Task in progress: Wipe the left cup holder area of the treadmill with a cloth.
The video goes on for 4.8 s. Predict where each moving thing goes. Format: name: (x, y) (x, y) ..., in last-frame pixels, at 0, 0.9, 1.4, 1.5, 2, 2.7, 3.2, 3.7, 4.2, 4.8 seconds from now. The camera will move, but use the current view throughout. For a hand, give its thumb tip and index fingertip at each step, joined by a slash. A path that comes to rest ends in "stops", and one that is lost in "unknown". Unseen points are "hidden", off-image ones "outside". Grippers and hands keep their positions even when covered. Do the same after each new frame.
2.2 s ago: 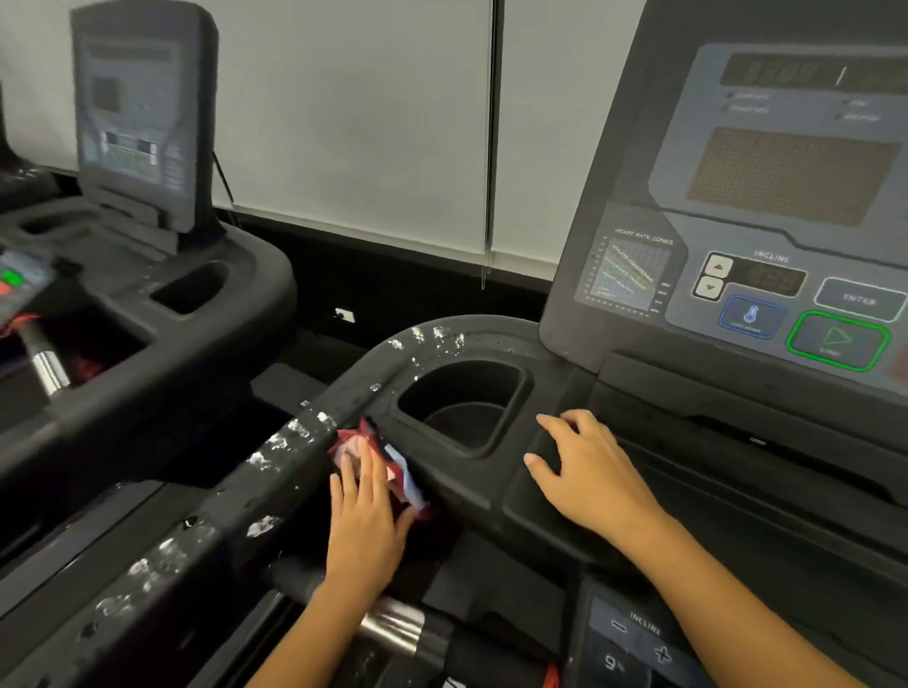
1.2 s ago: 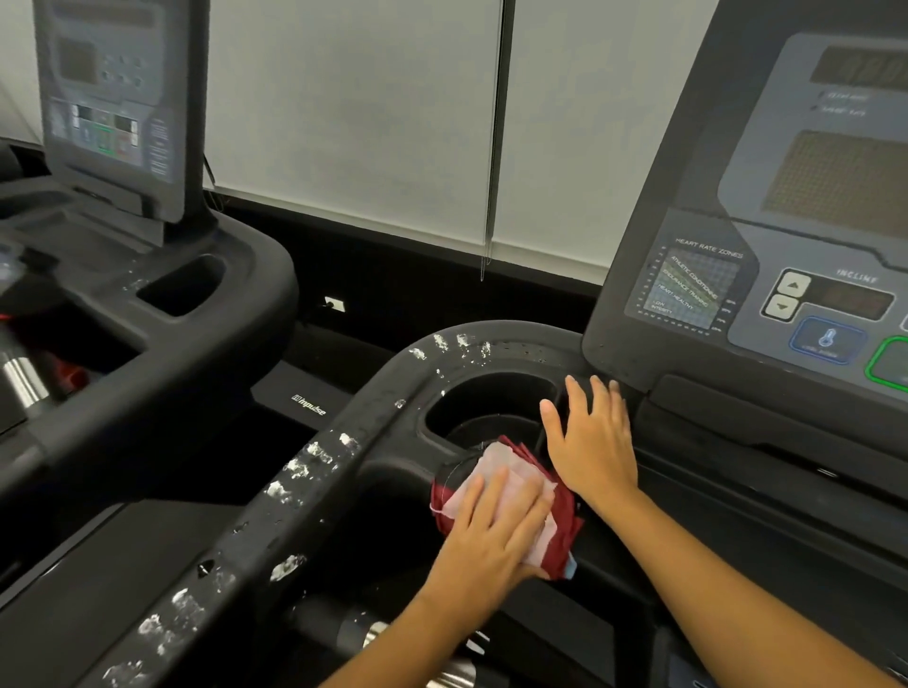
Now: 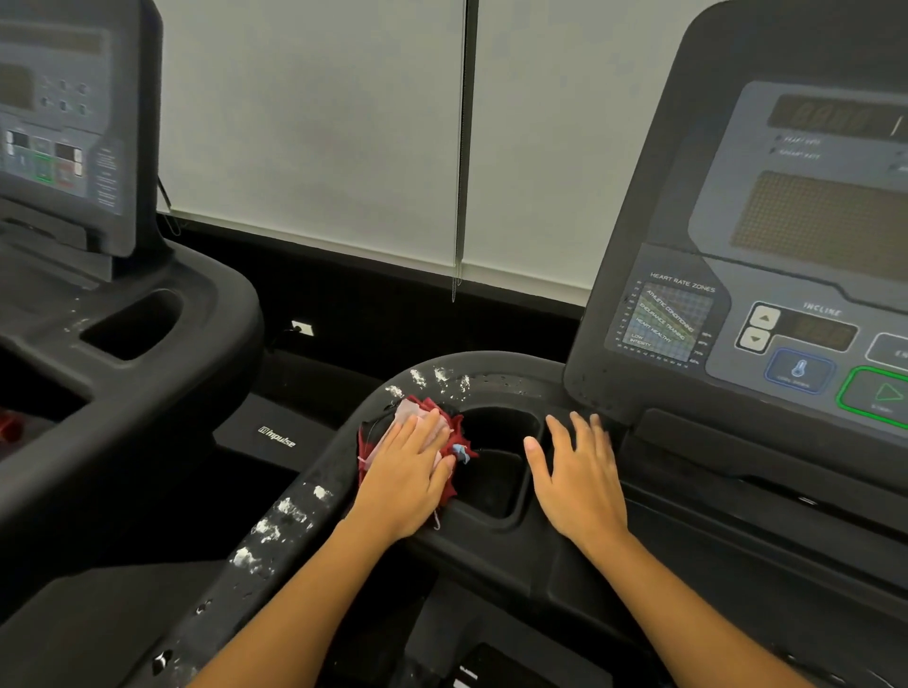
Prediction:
red, blue and pink patchwork cloth: (414, 451) (464, 393) (518, 356) (496, 355) (483, 360) (412, 385) (396, 395) (412, 387) (480, 396) (446, 406)
left hand: (452, 456)/(448, 409) (441, 418)/(449, 415) (392, 430)/(356, 423) (394, 429)/(357, 422) (393, 430)/(354, 420) (393, 429)/(342, 392) (360, 403)/(323, 373) (374, 404)/(341, 378) (370, 402)/(343, 384) (377, 410)/(358, 401)
right hand: (532, 438)/(553, 410) (459, 393)/(469, 351) (501, 363)/(519, 336) (478, 358)/(495, 336) (480, 354)/(482, 338) (396, 383)/(390, 362) (357, 430)/(345, 392) (381, 395)/(388, 361) (472, 397)/(482, 392) (431, 402)/(438, 389)

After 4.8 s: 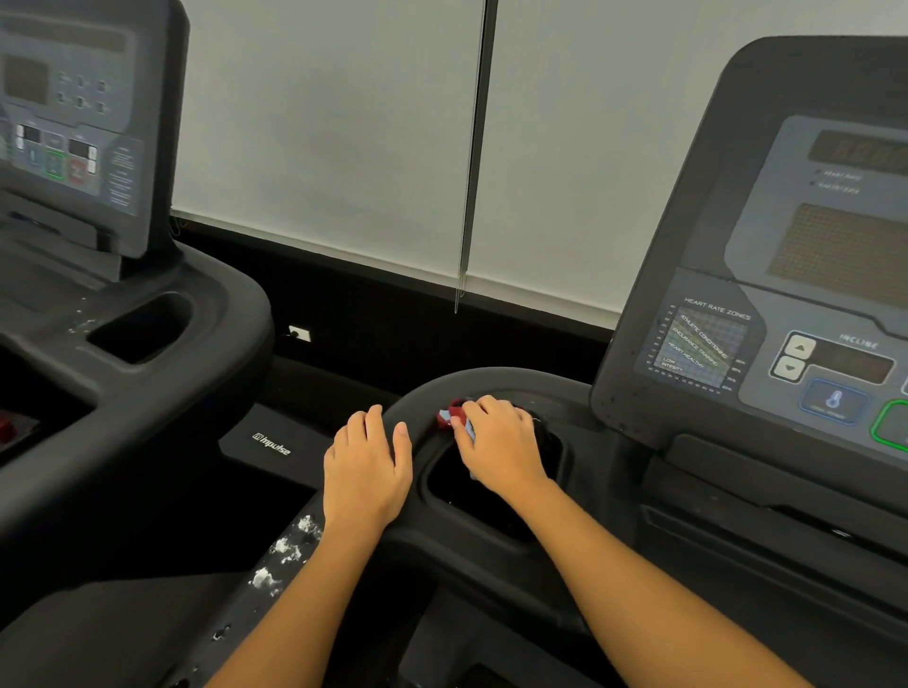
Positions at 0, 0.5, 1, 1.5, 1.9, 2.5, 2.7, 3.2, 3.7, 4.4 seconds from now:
red, blue and pink patchwork cloth: (468, 423) (417, 514) (532, 480) (476, 500) (476, 490) (525, 525) (528, 523) (496, 516) (516, 492) (379, 505)
left hand: (403, 426)/(379, 414) (401, 432)/(380, 419) (405, 446)/(382, 434) (409, 438)/(383, 434) (409, 440)/(384, 432) (408, 442)/(383, 435) (409, 443)/(384, 435) (406, 447)/(381, 437) (413, 440)/(399, 423) (402, 518)/(412, 511)
right hand: (454, 418)/(459, 405) (423, 515)/(421, 505) (511, 480)/(514, 449) (450, 514)/(438, 503) (487, 494)/(472, 474) (501, 542)/(512, 530) (505, 534)/(496, 538) (473, 512)/(467, 525) (525, 477)/(498, 469) (451, 459)/(373, 475)

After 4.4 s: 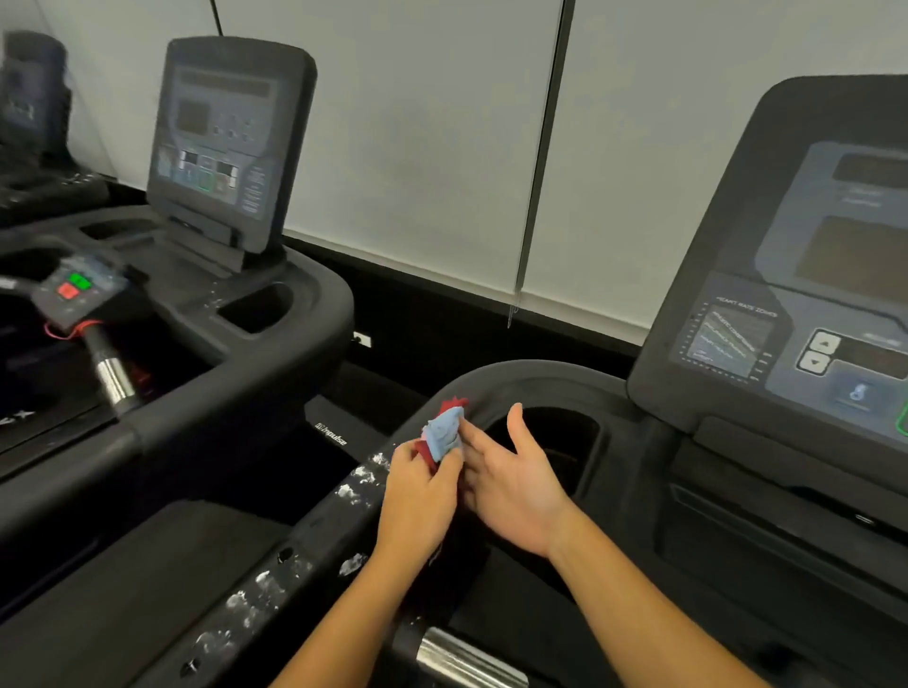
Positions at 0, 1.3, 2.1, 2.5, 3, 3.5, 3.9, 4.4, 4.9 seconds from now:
red, blue and pink patchwork cloth: (443, 437) (418, 435) (434, 419) (398, 452) (382, 460) (384, 454) (398, 449) (369, 475) (393, 461)
left hand: (460, 448)/(468, 447) (455, 446)/(438, 427) (473, 411)/(455, 376) (441, 463)/(422, 439) (418, 456)/(395, 440) (411, 423)/(390, 428) (439, 445)/(415, 430) (412, 461)/(382, 454) (437, 442)/(412, 419)
right hand: (502, 406)/(439, 416) (480, 461)/(480, 431) (481, 469)/(484, 460) (481, 459)/(481, 436) (480, 462)/(483, 435) (481, 461)/(482, 437) (480, 466)/(482, 450) (481, 462)/(483, 440) (480, 462)/(482, 440)

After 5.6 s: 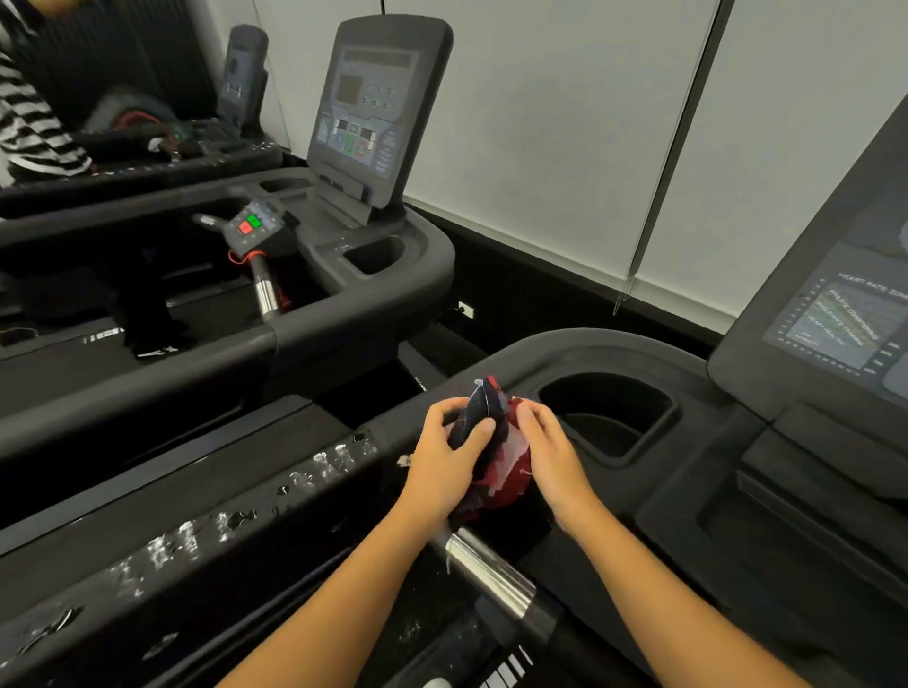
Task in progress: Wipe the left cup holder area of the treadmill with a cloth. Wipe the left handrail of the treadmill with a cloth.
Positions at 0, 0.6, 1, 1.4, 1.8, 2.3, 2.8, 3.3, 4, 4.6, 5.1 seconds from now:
red, blue and pink patchwork cloth: (491, 443) (474, 472) (421, 444) (425, 457) (411, 461) (359, 509) (376, 502) (340, 532) (408, 415) (363, 429) (344, 439)
left hand: (492, 420)/(479, 399) (420, 504)/(406, 441) (331, 505)/(290, 433) (333, 505)/(296, 448) (333, 501)/(296, 447) (325, 512)/(292, 444) (318, 505)/(295, 444) (309, 475)/(294, 444) (297, 521)/(274, 481) (298, 522)/(276, 477) (299, 519)/(276, 472)
right hand: (518, 407)/(504, 402) (467, 448)/(485, 419) (404, 453)/(419, 422) (415, 459)/(432, 434) (399, 471)/(428, 436) (335, 527)/(377, 483) (348, 526)/(385, 482) (322, 560)/(347, 505) (405, 427)/(408, 397) (350, 426)/(359, 412) (329, 445)/(333, 433)

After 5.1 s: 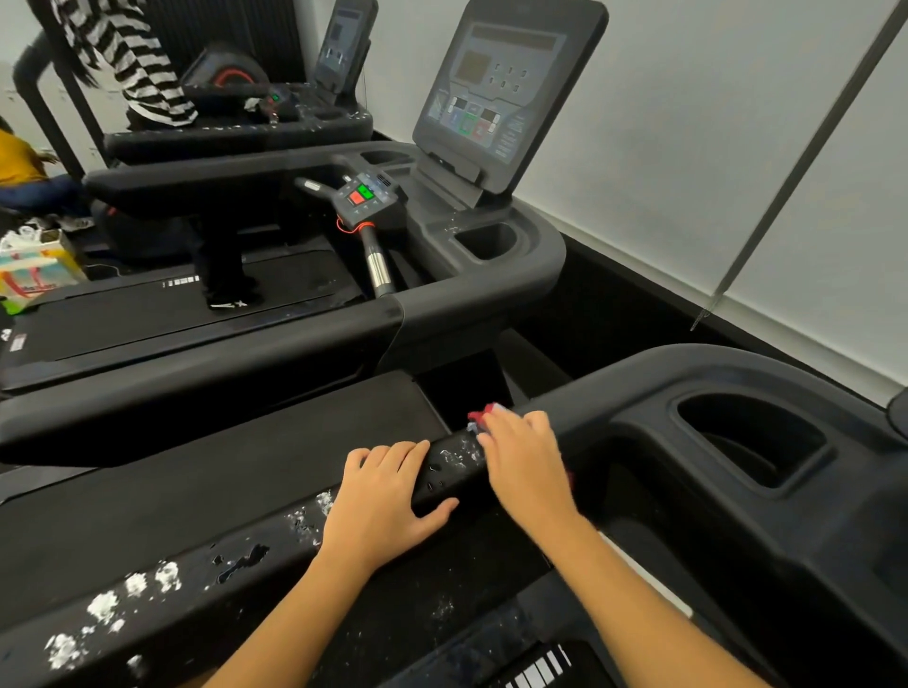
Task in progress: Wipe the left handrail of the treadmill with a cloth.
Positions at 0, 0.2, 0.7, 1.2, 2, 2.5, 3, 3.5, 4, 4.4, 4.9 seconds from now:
red, blue and pink patchwork cloth: (494, 426) (497, 428) (541, 404) (523, 398) (450, 450) (442, 458) (429, 479) (445, 530) (388, 468) (404, 468) (407, 471)
left hand: (454, 498)/(422, 447) (452, 498)/(422, 448) (453, 496)/(423, 448) (452, 496)/(420, 448) (445, 475)/(425, 451) (427, 466)/(424, 448) (425, 464)/(424, 444) (462, 556)/(449, 524) (405, 495)/(391, 453) (438, 479)/(426, 445) (448, 483)/(429, 455)
right hand: (482, 429)/(480, 418) (495, 433)/(489, 414) (541, 408)/(537, 395) (526, 380)/(522, 380) (445, 459)/(443, 444) (435, 486)/(430, 465) (427, 506)/(412, 472) (451, 539)/(450, 490) (481, 410)/(476, 406) (470, 422)/(466, 422) (470, 421)/(468, 419)

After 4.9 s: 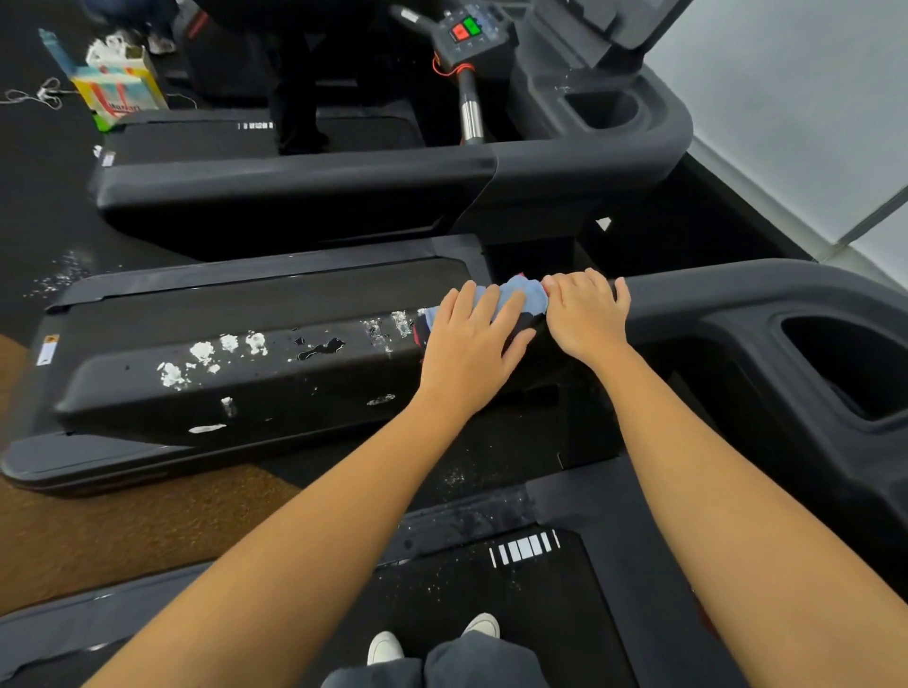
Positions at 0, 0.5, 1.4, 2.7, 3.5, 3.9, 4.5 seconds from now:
red, blue and pink patchwork cloth: (482, 312) (469, 311) (453, 327) (412, 322) (391, 316) (376, 332) (370, 327)
left hand: (523, 331)/(505, 305) (510, 317)/(488, 296) (481, 343)/(463, 320) (445, 331)/(423, 316) (421, 303)/(400, 328) (408, 352)/(385, 331) (401, 344)/(379, 327)
right hand: (552, 285)/(547, 286) (550, 282)/(545, 288) (553, 283)/(548, 287) (554, 282)/(546, 287) (553, 282)/(548, 287) (555, 284)/(542, 289) (440, 301)/(441, 321)

